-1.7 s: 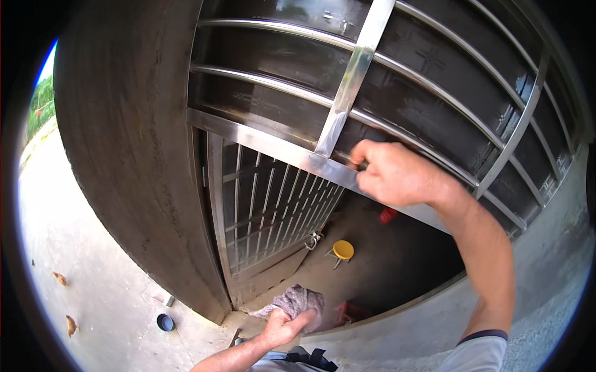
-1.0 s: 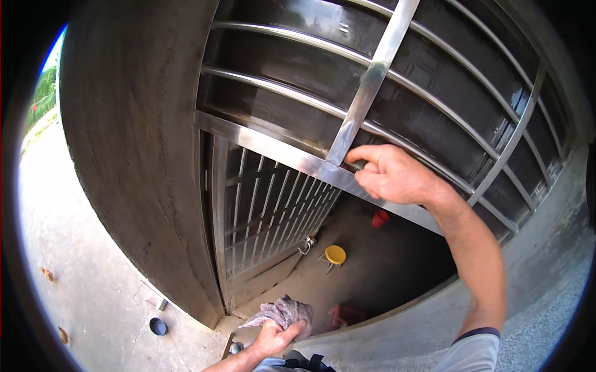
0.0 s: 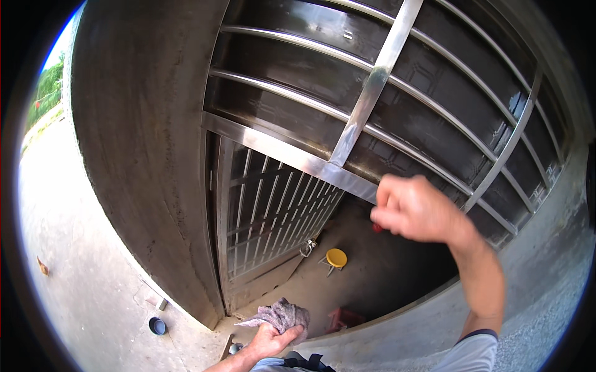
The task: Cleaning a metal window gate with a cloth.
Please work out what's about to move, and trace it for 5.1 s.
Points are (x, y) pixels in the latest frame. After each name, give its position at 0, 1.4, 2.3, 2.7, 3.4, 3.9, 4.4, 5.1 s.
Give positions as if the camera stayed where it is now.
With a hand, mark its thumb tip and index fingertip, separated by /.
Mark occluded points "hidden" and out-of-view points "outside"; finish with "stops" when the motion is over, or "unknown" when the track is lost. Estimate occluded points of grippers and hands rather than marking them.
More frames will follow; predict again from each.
mauve-gray cleaning cloth: (281, 316) (371, 242) (350, 238) (336, 242) (361, 255) (376, 284) (375, 269) (351, 257)
left hand: (299, 329)/(301, 325) (345, 332)/(349, 321) (338, 329)/(339, 328) (334, 332)/(337, 328) (336, 332)/(341, 328) (332, 340)/(334, 336) (336, 337)/(338, 334) (324, 327)/(326, 328)
right hand: (380, 213)/(385, 211) (395, 180)/(404, 156) (379, 189)/(371, 162) (368, 190)/(366, 161) (410, 215)/(415, 196) (434, 257)/(441, 247) (407, 209)/(414, 197) (383, 203)/(391, 180)

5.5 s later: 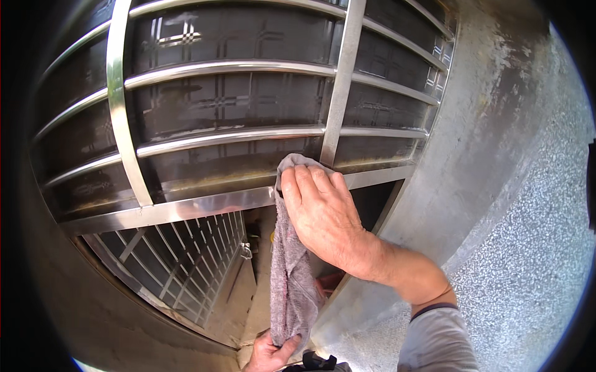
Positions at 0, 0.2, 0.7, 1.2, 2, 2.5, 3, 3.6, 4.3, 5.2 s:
mauve-gray cleaning cloth: (292, 260) (285, 262) (203, 284) (274, 256) (291, 255) (354, 252) (350, 239) (356, 241) (383, 237) (298, 261)
left hand: (295, 337)/(297, 337) (292, 338)/(294, 335) (260, 338)/(265, 341) (279, 333)/(281, 333) (293, 338)/(292, 329) (324, 331)/(321, 321) (335, 318)/(331, 303) (348, 315)/(347, 302) (351, 306)/(350, 293) (321, 317)/(320, 308)
right hand: (293, 198)/(290, 173) (290, 196)/(284, 171) (161, 216)/(153, 179) (274, 209)/(273, 174) (297, 197)/(299, 180) (382, 189)/(386, 177) (375, 175)/(376, 164) (366, 183)/(365, 163) (405, 176)/(405, 157) (308, 214)/(311, 194)

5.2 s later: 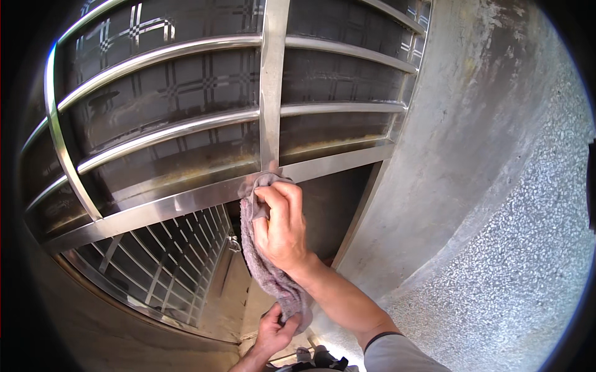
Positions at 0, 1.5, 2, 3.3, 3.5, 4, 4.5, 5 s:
mauve-gray cleaning cloth: (264, 260) (227, 344) (254, 332) (347, 228) (387, 158) (140, 231) (62, 262) (135, 239)
left hand: (299, 316)/(298, 307) (227, 356)/(227, 347) (253, 344)/(247, 329) (281, 325)/(276, 304) (275, 341)/(277, 326) (256, 360)/(252, 346) outside/(228, 365) (229, 365)/(225, 353)
right hand: (265, 209)/(262, 187) (240, 321)/(225, 306) (264, 351)/(257, 346) (354, 238)/(380, 213) (383, 167)/(414, 155) (151, 243)/(144, 214) (59, 267)/(47, 252) (164, 234)/(133, 213)

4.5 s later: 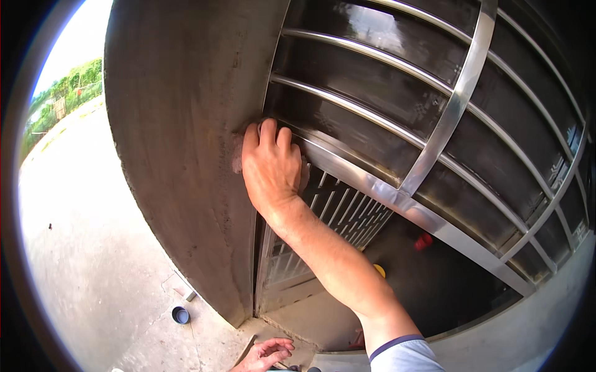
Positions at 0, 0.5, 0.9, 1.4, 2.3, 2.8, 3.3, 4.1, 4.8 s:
mauve-gray cleaning cloth: (270, 156) (401, 227) (503, 304) (368, 362) (335, 366) (332, 356) (338, 351) (379, 337) (546, 256)
left hand: (286, 354)/(291, 342) (298, 344)/(304, 334) (314, 349)/(323, 340) (223, 366)/(214, 359) outside outside (327, 362)/(329, 355) (380, 357)/(390, 333) (405, 157)/(408, 130)
right hand: (260, 155)/(260, 132) (422, 243)/(425, 214) (500, 314)/(520, 296) (368, 361)/(380, 348) (345, 370)/(343, 353) (334, 366)/(339, 347) (346, 365)/(356, 335) (363, 362)/(393, 327) (537, 271)/(559, 252)

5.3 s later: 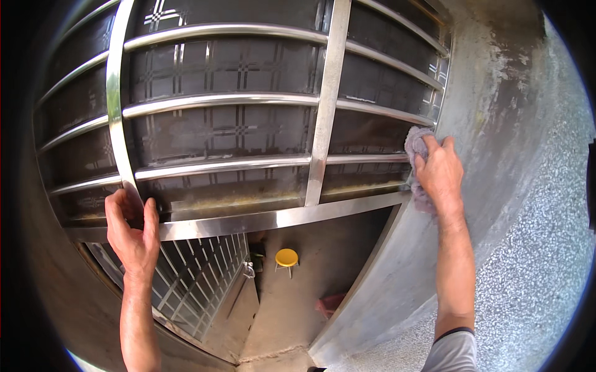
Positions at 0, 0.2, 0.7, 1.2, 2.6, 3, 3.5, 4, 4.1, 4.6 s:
mauve-gray cleaning cloth: (417, 166) (395, 159) (420, 175) (360, 178) (385, 125) (428, 138) (345, 132) (426, 140) (425, 139) (419, 137)
left hand: (145, 203)/(126, 193) (147, 200)/(129, 190) (139, 204)/(123, 192) (143, 204)/(124, 192) (138, 205)/(122, 193) (141, 206)/(125, 193) (137, 205)/(122, 191) stops
right hand: (420, 159)/(426, 141) (396, 150)/(402, 129) (419, 156)/(413, 148) (360, 164)/(346, 143) (385, 109)/(378, 89) (426, 107)/(430, 96) (344, 91)/(347, 66) (427, 106)/(436, 98) (424, 101)/(431, 96) (419, 112)/(427, 91)

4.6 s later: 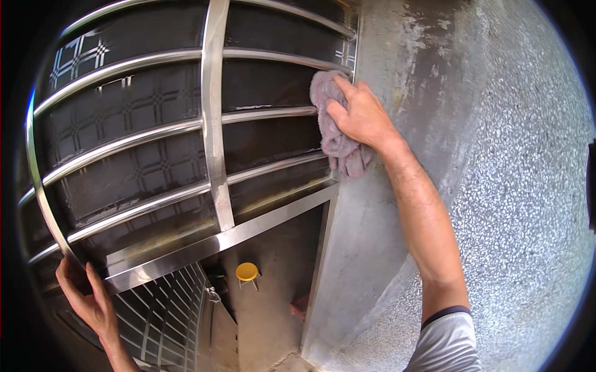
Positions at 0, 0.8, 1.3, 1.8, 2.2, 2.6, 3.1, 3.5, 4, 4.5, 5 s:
mauve-gray cleaning cloth: (337, 128) (260, 134) (345, 128) (276, 129) (288, 117) (334, 99) (300, 74) (351, 83) (280, 75) (353, 93) (292, 11)
right hand: (333, 102)/(340, 79) (253, 107)/(252, 72) (337, 91)/(346, 77) (258, 107)/(244, 70) (283, 109)/(248, 96) (343, 96)/(324, 80) (278, 40)/(237, 32) (353, 60)/(323, 51) (272, 49)/(248, 32) (344, 63)/(334, 49) outside

